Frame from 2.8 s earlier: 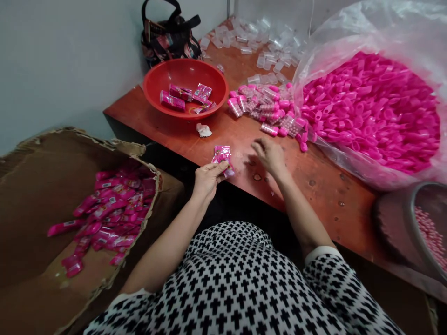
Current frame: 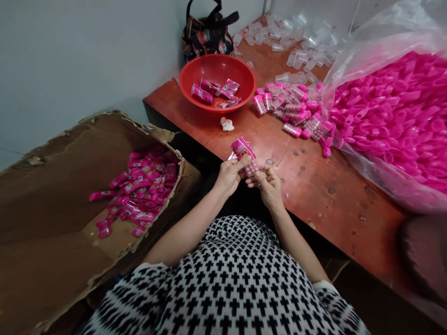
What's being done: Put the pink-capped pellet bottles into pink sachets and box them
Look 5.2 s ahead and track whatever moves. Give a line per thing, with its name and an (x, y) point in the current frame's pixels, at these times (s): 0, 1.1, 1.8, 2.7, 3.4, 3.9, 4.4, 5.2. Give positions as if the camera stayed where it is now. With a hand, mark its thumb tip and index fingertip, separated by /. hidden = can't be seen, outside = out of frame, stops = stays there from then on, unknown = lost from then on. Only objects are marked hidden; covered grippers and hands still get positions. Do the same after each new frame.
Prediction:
pink sachet: hidden (244, 151) (251, 159) (238, 153) (242, 152) (249, 149) stops
pink-capped pellet bottle: (292, 130) (292, 130) hidden (273, 155) (250, 165) stops
left hand: (254, 159)/(251, 164) (246, 154)/(247, 148) (253, 160)/(249, 162) (236, 151)/(235, 152) (244, 148)/(243, 154) (253, 153)/(248, 160) (255, 156)/(253, 164) (253, 157)/(251, 164)
right hand: (256, 171)/(256, 167) (254, 152)/(258, 147) (284, 128)/(286, 124) (273, 155)/(275, 158) (252, 169)/(254, 171) (251, 169)/(255, 171) (253, 167)/(255, 171) (250, 170)/(255, 171)

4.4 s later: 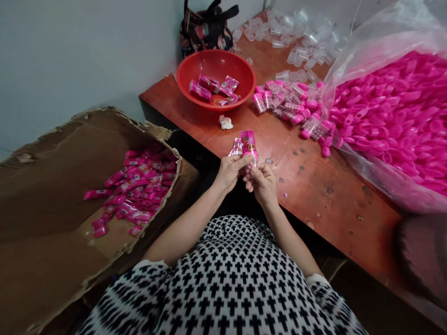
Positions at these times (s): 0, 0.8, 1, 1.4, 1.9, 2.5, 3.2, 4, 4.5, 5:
pink sachet: (249, 146) (247, 147) (247, 149) (245, 152) (239, 153) (224, 156) hidden hidden hidden hidden
pink-capped pellet bottle: (251, 162) (250, 162) (249, 163) (248, 166) (242, 169) (226, 164) hidden hidden hidden hidden
pink sachet: hidden hidden hidden hidden hidden hidden hidden (248, 148) (248, 157) (239, 154)
left hand: (254, 156)/(252, 164) (252, 157)/(250, 164) (254, 162)/(251, 168) (252, 162)/(254, 168) (249, 164)/(247, 168) (231, 165)/(235, 171) (189, 144)/(195, 137) (247, 153)/(244, 146) (252, 158)/(248, 160) (239, 150)/(238, 152)
right hand: (252, 167)/(254, 170) (249, 170)/(254, 171) (252, 168)/(254, 172) (250, 172)/(252, 176) (248, 176)/(248, 173) (237, 170)/(242, 173) (240, 165)/(242, 170) (253, 148)/(260, 141) (310, 129)/(310, 136) (305, 135)/(303, 137)

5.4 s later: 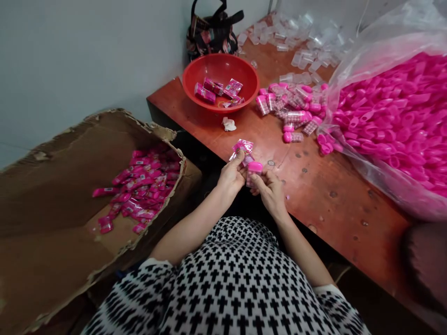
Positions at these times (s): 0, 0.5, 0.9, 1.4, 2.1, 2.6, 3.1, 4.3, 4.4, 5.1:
pink sachet: (244, 155) (246, 154) (251, 152) (249, 152) (247, 154) (157, 142) hidden hidden hidden hidden
pink-capped pellet bottle: (254, 173) (253, 170) (254, 169) (252, 167) (249, 167) (162, 144) hidden hidden hidden hidden
pink sachet: hidden hidden hidden hidden hidden hidden hidden (250, 154) (251, 157) (240, 151)
pink-capped pellet bottle: (293, 137) (293, 137) (293, 137) (293, 137) (293, 137) (293, 137) (293, 137) (293, 137) (293, 137) (261, 164)
left hand: (244, 149)/(244, 154) (247, 150)/(247, 157) (256, 158)/(253, 160) (257, 161)/(254, 167) (254, 162)/(252, 167) (168, 147)/(184, 148) (234, 126)/(232, 122) (250, 158)/(250, 159) (251, 160)/(250, 161) (240, 148)/(240, 152)
right hand: (253, 176)/(252, 173) (252, 172)/(252, 172) (252, 174)/(252, 173) (255, 169)/(259, 168) (253, 177)/(256, 169) (246, 164)/(246, 169) (255, 169)/(255, 176) (252, 155)/(256, 148) (257, 153)/(258, 149) (262, 168)/(260, 171)

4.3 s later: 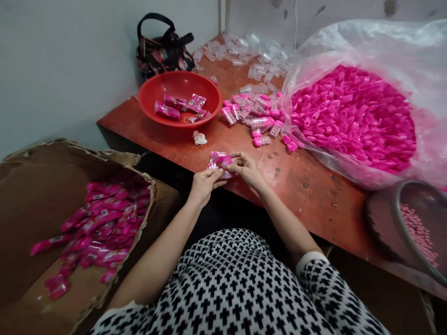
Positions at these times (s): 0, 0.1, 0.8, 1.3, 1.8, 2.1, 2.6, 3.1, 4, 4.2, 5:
pink sachet: (224, 166) (226, 168) (213, 164) (220, 162) (221, 157) (222, 156) (225, 162) (164, 166) hidden hidden hidden
pink-capped pellet bottle: (262, 141) (262, 141) (235, 174) (226, 176) (229, 173) (228, 173) (227, 174) (170, 168) hidden hidden hidden
pink sachet: hidden hidden hidden hidden hidden hidden hidden hidden (226, 161) (225, 166) (213, 167)
left hand: (225, 170)/(226, 170) (226, 171)/(226, 172) (213, 161)/(214, 165) (218, 159)/(220, 169) (223, 161)/(226, 168) (229, 164)/(227, 173) (233, 170)/(229, 180) (172, 176)/(189, 174) (224, 168)/(222, 160) (225, 169)/(225, 169) (208, 160)/(210, 164)
right hand: (226, 167)/(229, 159) (231, 163)/(231, 159) (237, 177)/(236, 180) (228, 180)/(228, 184) (229, 179)/(229, 181) (229, 180)/(226, 182) (230, 177)/(230, 179) (218, 178)/(221, 172) (228, 160)/(233, 153) (226, 165)/(228, 157) unknown

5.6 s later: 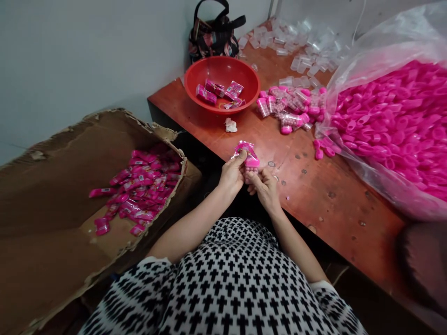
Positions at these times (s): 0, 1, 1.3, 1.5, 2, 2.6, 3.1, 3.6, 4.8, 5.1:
pink sachet: (247, 153) (253, 153) (259, 164) (260, 161) (251, 149) (253, 156) (165, 147) hidden hidden hidden
pink-capped pellet bottle: (252, 168) (254, 169) (255, 178) (254, 176) (253, 167) (255, 168) (172, 149) hidden hidden hidden
pink sachet: hidden hidden hidden hidden hidden hidden hidden hidden (243, 150) (230, 151)
left hand: (247, 149)/(245, 156) (258, 163)/(256, 169) (263, 174)/(259, 180) (262, 171)/(260, 177) (251, 154)/(253, 163) (257, 165)/(256, 173) (172, 156)/(199, 150) (234, 125)/(234, 122) unknown
right hand: (251, 172)/(251, 172) (254, 171)/(256, 173) (264, 154)/(264, 153) (264, 146)/(265, 152) (253, 173)/(254, 173) (258, 170)/(258, 173) (251, 163)/(254, 164) (256, 169)/(258, 173) (246, 147)/(253, 141) (245, 147)/(252, 142)

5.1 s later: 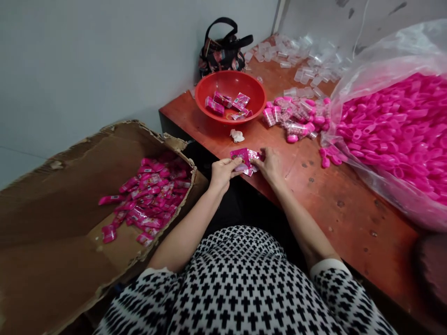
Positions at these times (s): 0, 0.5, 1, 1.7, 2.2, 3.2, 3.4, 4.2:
pink sachet: (240, 160) (241, 161) (241, 162) (242, 163) (236, 162) (251, 158) stops
pink-capped pellet bottle: hidden hidden (298, 128) (298, 151) (302, 144) (259, 174) stops
pink-capped pellet bottle: hidden hidden (300, 134) (299, 157) (293, 161) stops
left hand: (244, 157)/(238, 163) (240, 158)/(239, 162) (244, 159)/(240, 164) (241, 160)/(241, 163) (235, 156)/(237, 159) (259, 163)/(256, 166) (260, 164)/(256, 172) (261, 168)/(259, 175)
right hand: (253, 156)/(260, 152) (254, 156)/(257, 150) (302, 128)/(303, 127) (304, 148)/(302, 150) (294, 149)/(304, 149) (256, 179)/(258, 179) (256, 179)/(259, 179) (258, 176)/(257, 179)

